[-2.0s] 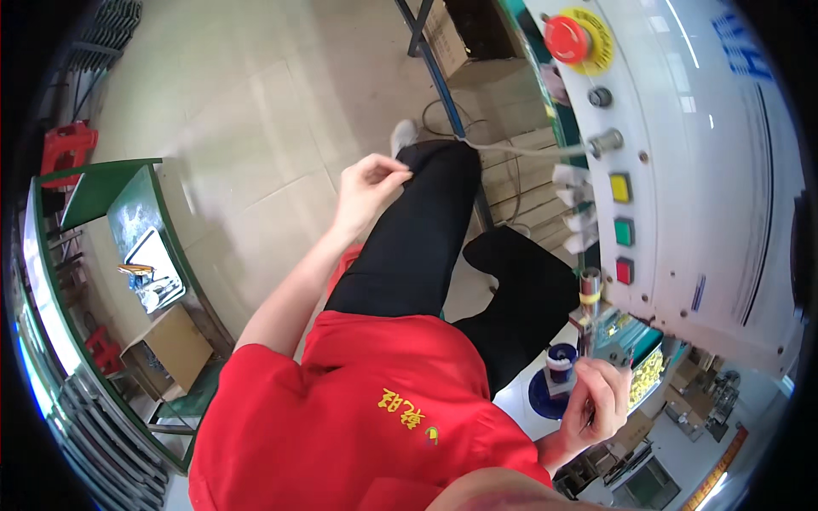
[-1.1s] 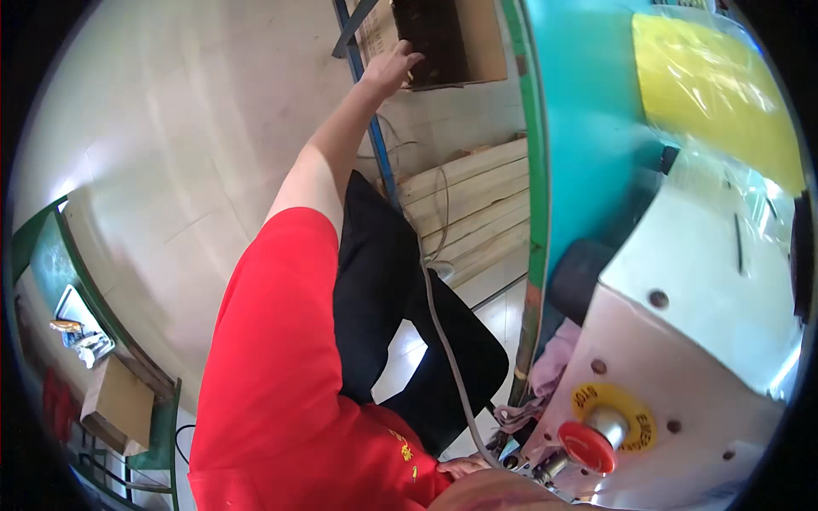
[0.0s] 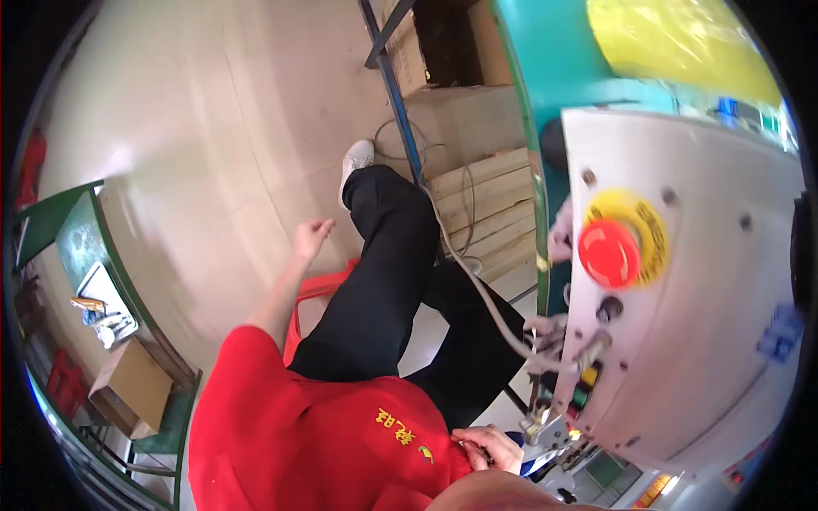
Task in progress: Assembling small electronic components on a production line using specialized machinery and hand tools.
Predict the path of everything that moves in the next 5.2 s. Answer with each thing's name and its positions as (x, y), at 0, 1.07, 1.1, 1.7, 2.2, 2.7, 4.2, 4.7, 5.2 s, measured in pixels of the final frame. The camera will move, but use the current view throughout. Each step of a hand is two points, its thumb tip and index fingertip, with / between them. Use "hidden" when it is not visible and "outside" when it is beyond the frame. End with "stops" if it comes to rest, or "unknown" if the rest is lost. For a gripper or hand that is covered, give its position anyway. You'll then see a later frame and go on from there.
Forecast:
black thread snips: (482, 452) (434, 471) (435, 470) (449, 456) (460, 463) (516, 467) hidden (586, 455) (567, 467)
right hand: (464, 445)/(459, 432) (421, 475)/(426, 468) (422, 474)/(427, 467) (441, 459)/(454, 455) (455, 463)/(466, 460) (510, 460)/(515, 459) (580, 369)/(589, 365) (586, 433)/(600, 438) (572, 450)/(593, 452)

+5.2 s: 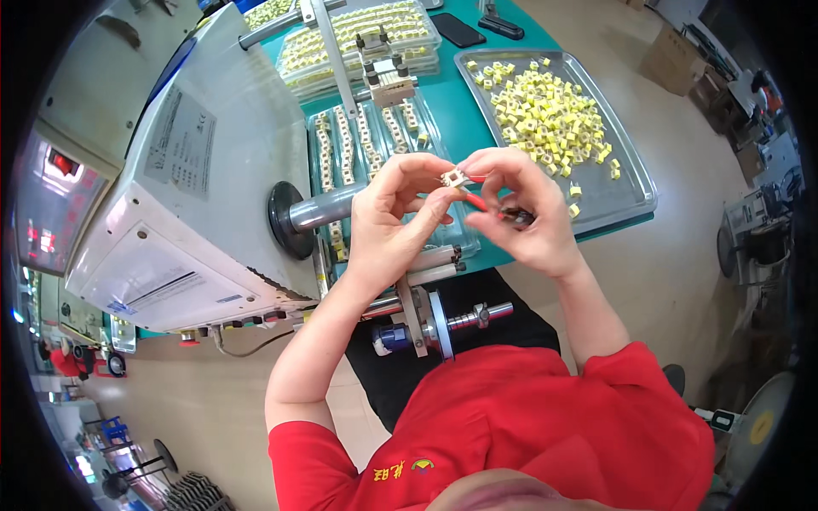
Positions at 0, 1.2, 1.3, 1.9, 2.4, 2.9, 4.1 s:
black thread snips: (515, 217) (498, 228) (494, 227) (532, 192) (531, 189) (507, 179) (502, 175)
small yellow bobbin with pins: (454, 179) (449, 187) (452, 190) (469, 207) (476, 212) (481, 223) (470, 202)
left hand: (449, 193)/(445, 167) (441, 185)/(453, 175) (442, 189)/(453, 180) (461, 211)/(469, 194) (463, 212)/(472, 199) (464, 224)/(470, 205) (454, 203)/(462, 187)
right hand: (466, 218)/(470, 174) (473, 191)/(471, 176) (481, 192)/(473, 178) (487, 214)/(486, 201) (485, 212)/(486, 203) (488, 216)/(487, 194) (469, 213)/(480, 188)

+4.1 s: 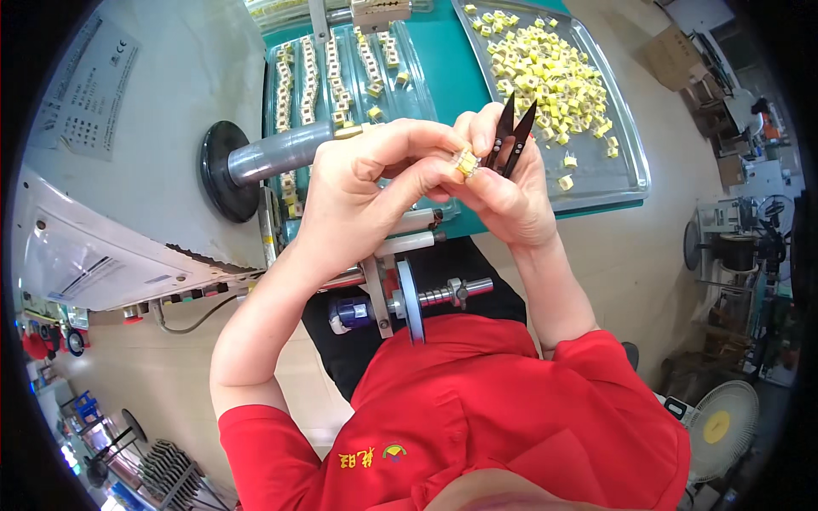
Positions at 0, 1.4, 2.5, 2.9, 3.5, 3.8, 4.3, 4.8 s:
black thread snips: (510, 135) (507, 169) (536, 188) (519, 220) (533, 162) (537, 160) (514, 153) (491, 136)
small yellow bobbin with pins: (465, 162) (460, 157) (462, 143) (456, 151) (461, 180) (473, 187) (472, 194) (467, 180)
left hand: (445, 162)/(456, 143) (443, 170)/(446, 147) (449, 167)/(457, 130) (449, 146)/(464, 142) (451, 186)/(460, 170) (456, 195)/(465, 170) (451, 199)/(466, 176) (444, 190)/(455, 166)
right hand: (463, 176)/(478, 146) (466, 164)/(475, 135) (476, 148)/(492, 138) (472, 156)/(482, 138) (487, 189)/(480, 169) (488, 191)/(485, 172) (477, 195)/(478, 159) (477, 178)/(456, 143)

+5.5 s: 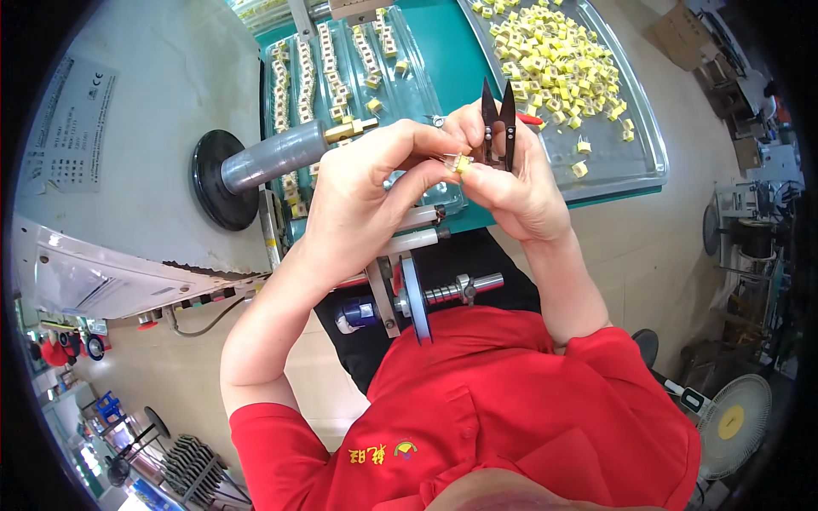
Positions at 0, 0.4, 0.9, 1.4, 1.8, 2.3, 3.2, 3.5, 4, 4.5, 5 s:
black thread snips: (498, 128) (489, 130) (522, 159) (464, 119) (455, 102) (456, 107) (419, 138) stops
small yellow bobbin with pins: (460, 164) (464, 167) (464, 162) (417, 133) (382, 116) (373, 127) stops
left hand: (442, 169)/(448, 146) (441, 172)/(444, 151) (443, 178)/(440, 112) (335, 103)/(328, 83) (351, 118)/(318, 126) (348, 122)/(321, 130) (377, 140)/(352, 121) (378, 129)/(353, 116) (378, 131)/(356, 119) (360, 125)/(339, 106) (328, 129)/(317, 107)
right hand: (465, 173)/(473, 135) (460, 178)/(458, 136) (462, 182)/(461, 146) (422, 147)/(422, 123) (392, 132)/(390, 107) (402, 130)/(399, 79) outside unknown

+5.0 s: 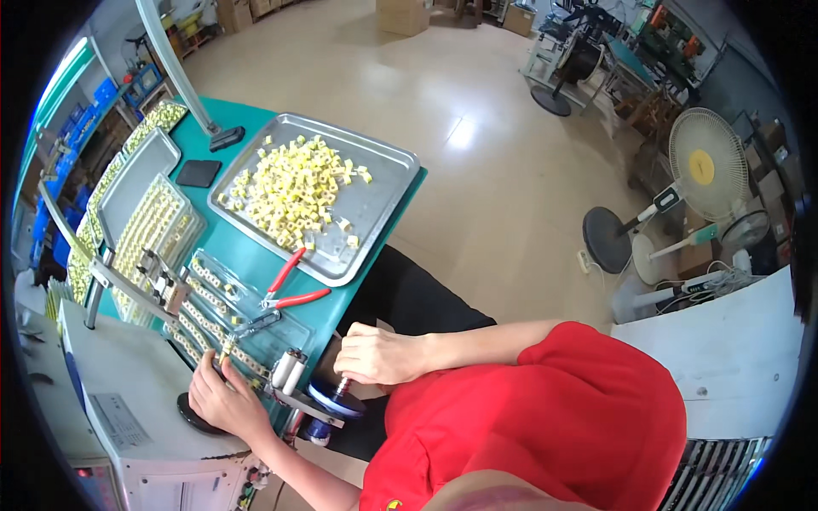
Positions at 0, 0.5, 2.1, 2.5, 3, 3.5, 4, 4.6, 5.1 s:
dark blue flange disc: (337, 399) (337, 399) hidden (338, 401) (342, 401) (340, 405) (349, 391) (349, 379) (356, 383)
steel hex nut: (350, 368) (352, 365) hidden (292, 289) stops
left hand: (219, 360)/(207, 353) (218, 362)/(205, 357) (219, 350)/(206, 347) (219, 363)/(207, 357) (218, 367)/(208, 362) (218, 365)/(209, 361) (214, 366)/(203, 360) (359, 402)/(316, 387) (356, 393)/(315, 387)
right hand: (344, 378)/(347, 371) (350, 388)/(341, 376) (299, 295)/(283, 288) (376, 412)/(313, 385) (375, 407)/(310, 388) (355, 412)/(306, 388) (372, 401)/(312, 374) (361, 400)/(312, 377) (368, 397)/(316, 380)

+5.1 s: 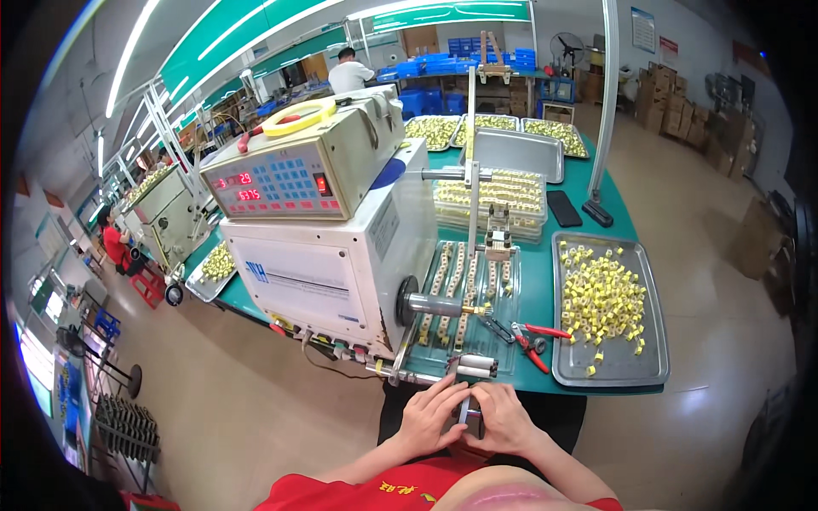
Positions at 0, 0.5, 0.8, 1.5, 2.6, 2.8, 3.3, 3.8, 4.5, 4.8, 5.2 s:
pale tape core ring: (464, 410) (465, 409) hidden hidden (395, 414) (367, 415) (381, 457) (364, 464) (285, 376) (251, 278) hidden
dark blue flange disc: (481, 420) (478, 417) (502, 414) (474, 437) (466, 440) (465, 441) (482, 440) (496, 442) (487, 445) stops
left hand: (468, 423)/(467, 388) (470, 418)/(467, 386) (472, 418)/(470, 385) (432, 439)/(429, 419) (387, 414)/(392, 408) (360, 415)/(365, 411) (374, 456)/(382, 455) (371, 466)/(374, 470) (304, 384)/(307, 383) (265, 288)/(262, 285) (261, 293)/(256, 280)
right hand: (464, 433)/(473, 388) (466, 427)/(472, 389) (491, 432)/(503, 391) (468, 453)/(476, 422) (447, 451)/(441, 434) (457, 443)/(452, 435) (474, 442)/(475, 435) (486, 445)/(497, 439) (480, 447)/(486, 442) (482, 449)/(485, 444) (484, 453)/(487, 446)

